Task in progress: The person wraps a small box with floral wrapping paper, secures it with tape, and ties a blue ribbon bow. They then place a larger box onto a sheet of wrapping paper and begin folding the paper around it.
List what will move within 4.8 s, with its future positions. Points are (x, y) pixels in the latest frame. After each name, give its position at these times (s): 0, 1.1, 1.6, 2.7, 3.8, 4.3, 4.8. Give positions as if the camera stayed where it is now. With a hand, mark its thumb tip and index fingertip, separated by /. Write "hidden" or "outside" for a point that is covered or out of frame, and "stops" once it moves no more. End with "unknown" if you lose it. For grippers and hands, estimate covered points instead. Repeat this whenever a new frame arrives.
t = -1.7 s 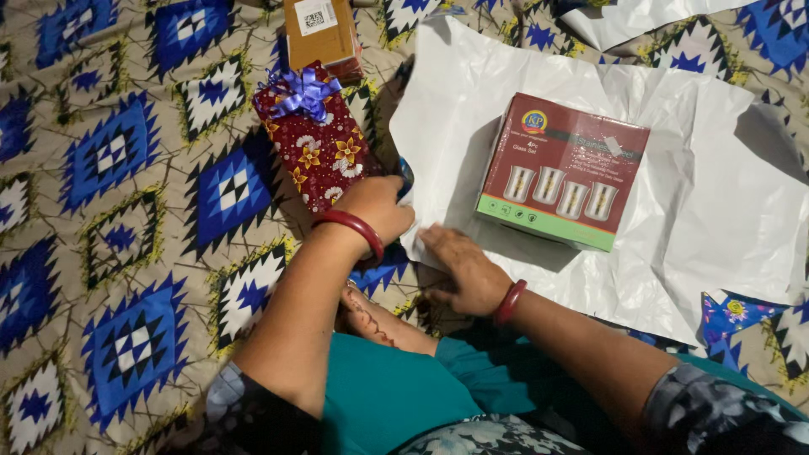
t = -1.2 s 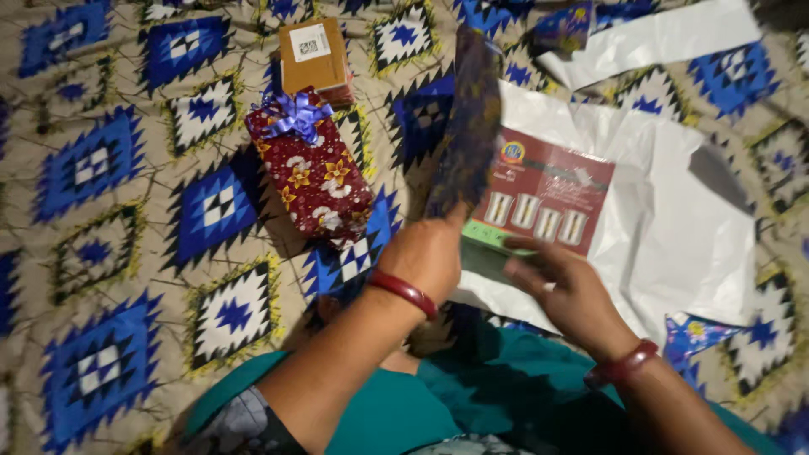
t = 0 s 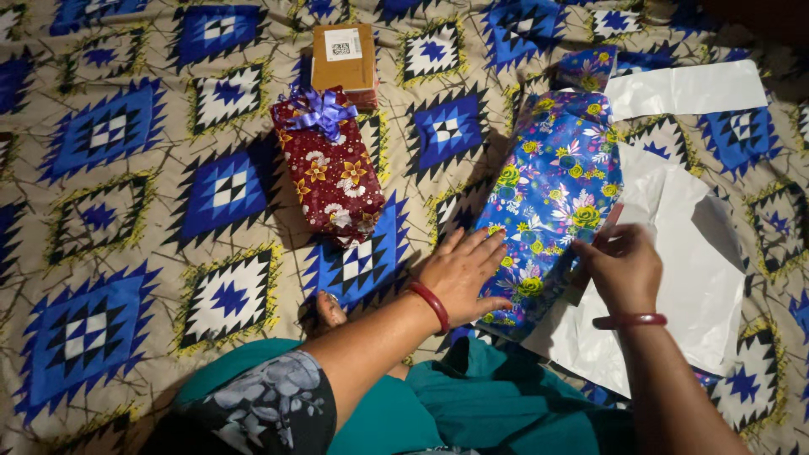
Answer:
blue floral wrapping paper sheet: (588, 227) (588, 234) (591, 241) (604, 235) (599, 228) (604, 230) (604, 232)
maroon and green glass set box: (607, 225) (607, 225) (640, 249) (701, 234) hidden hidden hidden
left hand: (507, 307)/(501, 247) (500, 307)/(507, 250) (491, 244)/(486, 219) (528, 277)/(497, 216) (535, 306)/(529, 234) (533, 283)/(508, 212) (523, 307)/(540, 245)
right hand: (577, 241)/(599, 237) (641, 210)/(644, 209) (601, 257)/(599, 250) (641, 248)/(624, 250) (617, 222)/(632, 225) (634, 226)/(644, 231) (638, 229)/(650, 234)

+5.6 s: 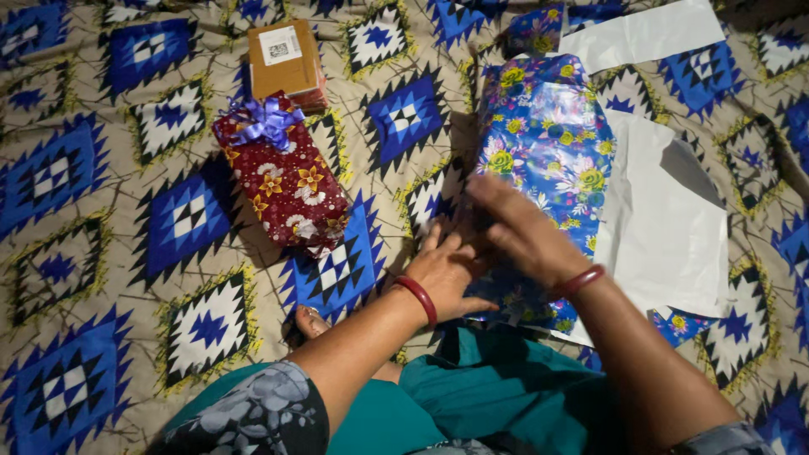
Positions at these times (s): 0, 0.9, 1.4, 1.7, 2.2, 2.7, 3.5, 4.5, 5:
blue floral wrapping paper sheet: (569, 196) (566, 195) (569, 198) (564, 204) (556, 206) (564, 202) (551, 202) stops
left hand: (488, 309)/(486, 262) (496, 316)/(505, 248) (499, 316)/(509, 247) (498, 318)/(511, 246) (498, 316)/(512, 246) (496, 315)/(510, 244) stops
right hand: (489, 232)/(476, 188) (479, 200)/(479, 152) (488, 193)/(498, 144) (512, 192)/(532, 141) (549, 190)/(581, 147) (666, 215)/(665, 196) (573, 216)/(589, 212) (576, 216)/(588, 217) (575, 217)/(581, 217)

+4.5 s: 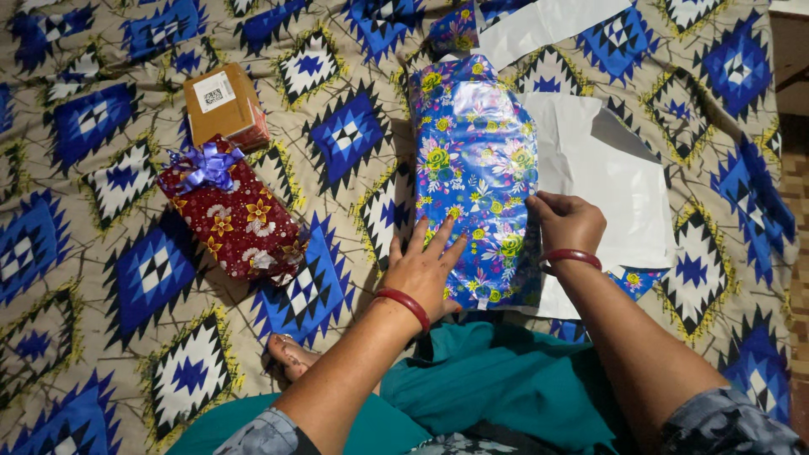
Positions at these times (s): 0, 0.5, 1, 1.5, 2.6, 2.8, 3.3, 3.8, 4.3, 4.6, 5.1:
blue floral wrapping paper sheet: (506, 190) (502, 190) (506, 192) (506, 189) (511, 192) (510, 192) (514, 190) (512, 186) (492, 183) (481, 183) (483, 180)
left hand: (458, 311)/(465, 235) (456, 313)/(464, 236) (455, 313)/(465, 236) (454, 313)/(456, 252) (450, 312)/(466, 240) (451, 311)/(466, 240) (452, 312)/(467, 239) (451, 311)/(467, 239) (451, 311)/(465, 240) (450, 313)/(452, 256) (449, 314)/(454, 255)
right hand: (530, 199)/(542, 197) (530, 199)/(537, 198) (603, 156)/(616, 146) (451, 239)/(449, 187) (636, 195)/(673, 186) (641, 214)/(702, 210) (663, 183)/(689, 182) (620, 165)/(634, 158) (567, 173)/(573, 158) (505, 182)/(510, 172) (551, 163)/(554, 142)

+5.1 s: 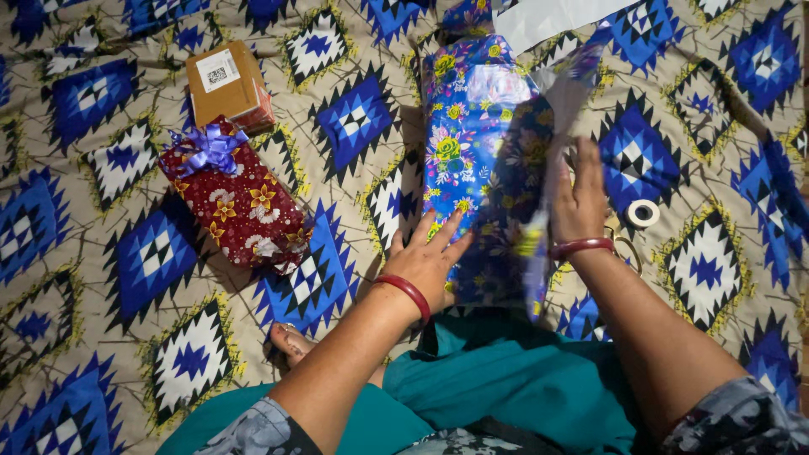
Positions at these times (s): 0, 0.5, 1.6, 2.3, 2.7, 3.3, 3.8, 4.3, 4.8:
blue floral wrapping paper sheet: (496, 171) (493, 167) (484, 173) (468, 204) (459, 213) (456, 207) (454, 203) (456, 199) (466, 223)
left hand: (455, 304)/(461, 246) (459, 304)/(454, 262) (451, 230)/(421, 202) (408, 214)/(403, 175) (394, 198)/(393, 174) (393, 200)/(387, 167) (395, 198)/(388, 166) (396, 195)/(391, 163) (421, 196)/(429, 163)
right hand: (567, 156)/(571, 134) (485, 185)/(535, 138) (485, 189)/(486, 154) (496, 229)/(505, 233) (572, 229)/(582, 220) (591, 161)/(594, 155) (527, 198)/(511, 190) (607, 132)/(627, 101) (475, 295)/(433, 211)

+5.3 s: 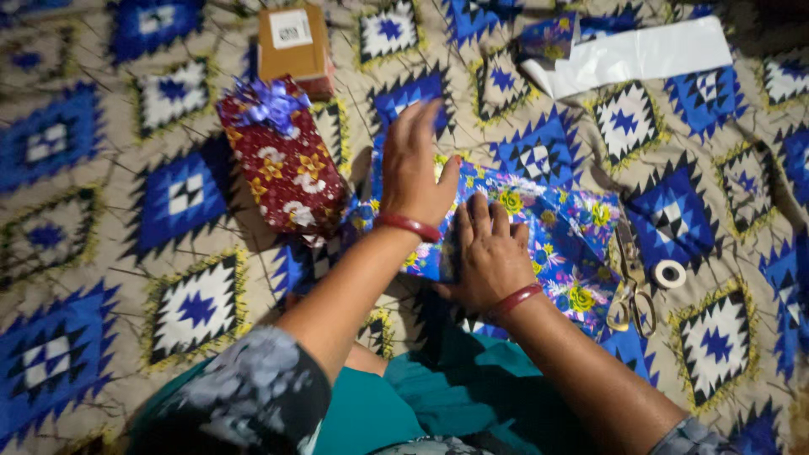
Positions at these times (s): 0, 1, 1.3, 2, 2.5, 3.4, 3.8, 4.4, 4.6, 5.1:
blue floral wrapping paper sheet: (487, 227) (454, 220) (455, 216) (462, 208) (462, 203) (468, 203) (464, 201) (468, 203) stops
left hand: (448, 156)/(432, 112) (476, 285)/(461, 287) (477, 286)/(463, 266) (482, 274)/(466, 205) (478, 269)/(472, 256) (476, 266)/(493, 245) (476, 265)/(481, 247) (484, 268)/(482, 252) (482, 275)/(489, 238) (465, 278)/(482, 249)
right hand: (439, 290)/(468, 203) (461, 216)/(496, 151) (473, 204)/(508, 168) (493, 237)/(506, 266) (498, 254)/(506, 254) (502, 248)/(509, 255) (499, 250)/(507, 257) (499, 249)/(505, 250) (526, 251)/(543, 250) (456, 245)/(462, 191)

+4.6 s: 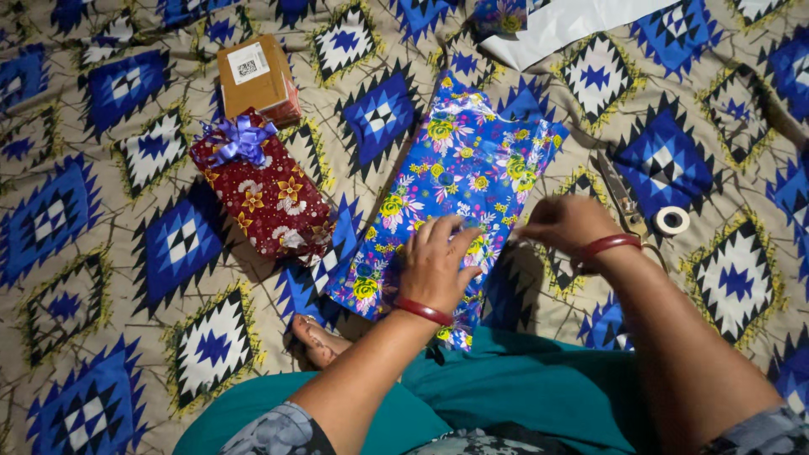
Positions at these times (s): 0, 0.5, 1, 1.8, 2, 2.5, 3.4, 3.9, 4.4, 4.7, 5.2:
blue floral wrapping paper sheet: (449, 205) (448, 210) (443, 208) (446, 205) (443, 206) (441, 206) (439, 204) (446, 206) (452, 206) (469, 166) (462, 167)
left hand: (478, 272)/(477, 233) (464, 276)/(476, 243) (478, 270)/(482, 237) (477, 272)/(490, 230) (476, 272)/(490, 230) (476, 272)/(489, 229) (475, 270)/(488, 229) (470, 252)/(469, 205) (408, 214)/(373, 196) (421, 198)/(400, 184) (408, 227)/(432, 183)
right hand: (522, 237)/(540, 232) (442, 249)/(439, 192) (468, 213)/(483, 156) (530, 172)/(534, 182) (508, 179)/(525, 182) (516, 184)/(525, 182) (519, 179)/(527, 181) (559, 159)/(539, 184) (505, 238)/(506, 234) (543, 163)/(533, 158) (560, 151)/(543, 153)

